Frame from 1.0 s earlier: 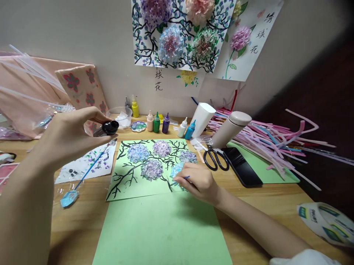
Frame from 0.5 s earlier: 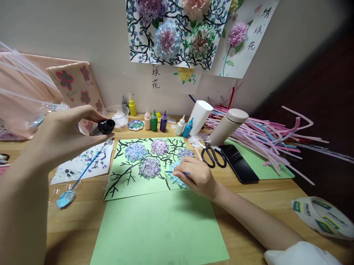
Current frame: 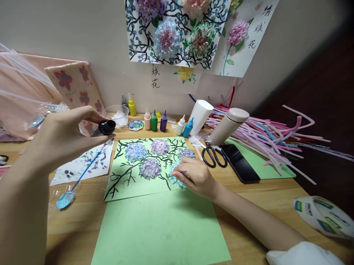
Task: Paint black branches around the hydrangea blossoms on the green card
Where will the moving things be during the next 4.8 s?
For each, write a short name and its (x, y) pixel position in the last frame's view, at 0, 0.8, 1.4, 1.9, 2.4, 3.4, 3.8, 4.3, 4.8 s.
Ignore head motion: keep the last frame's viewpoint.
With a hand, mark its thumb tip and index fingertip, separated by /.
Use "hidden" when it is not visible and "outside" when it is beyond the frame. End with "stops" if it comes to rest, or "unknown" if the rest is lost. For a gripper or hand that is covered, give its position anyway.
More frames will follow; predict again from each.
small black ink bottle: (105, 128) (140, 147) (147, 148) (147, 150) (146, 150) (106, 128) (100, 125) stops
thin blue paintbrush: (178, 173) (212, 149) (189, 142) (187, 144) (189, 148) (183, 169) (181, 169) (179, 171) (179, 174)
left hand: (110, 132)/(105, 123) (145, 153)/(146, 143) (151, 158)/(152, 145) (151, 157)/(154, 145) (150, 157)/(154, 145) (113, 132)/(111, 121) (108, 130)/(104, 118) (109, 130)/(104, 115) (111, 130)/(105, 116)
right hand: (172, 174)/(175, 178) (223, 155)/(200, 152) (194, 141)/(180, 148) (191, 143)/(178, 149) (195, 148)/(178, 151) (180, 166)/(182, 172) (178, 169)/(180, 173) (176, 170)/(178, 174) (175, 174)/(178, 178)

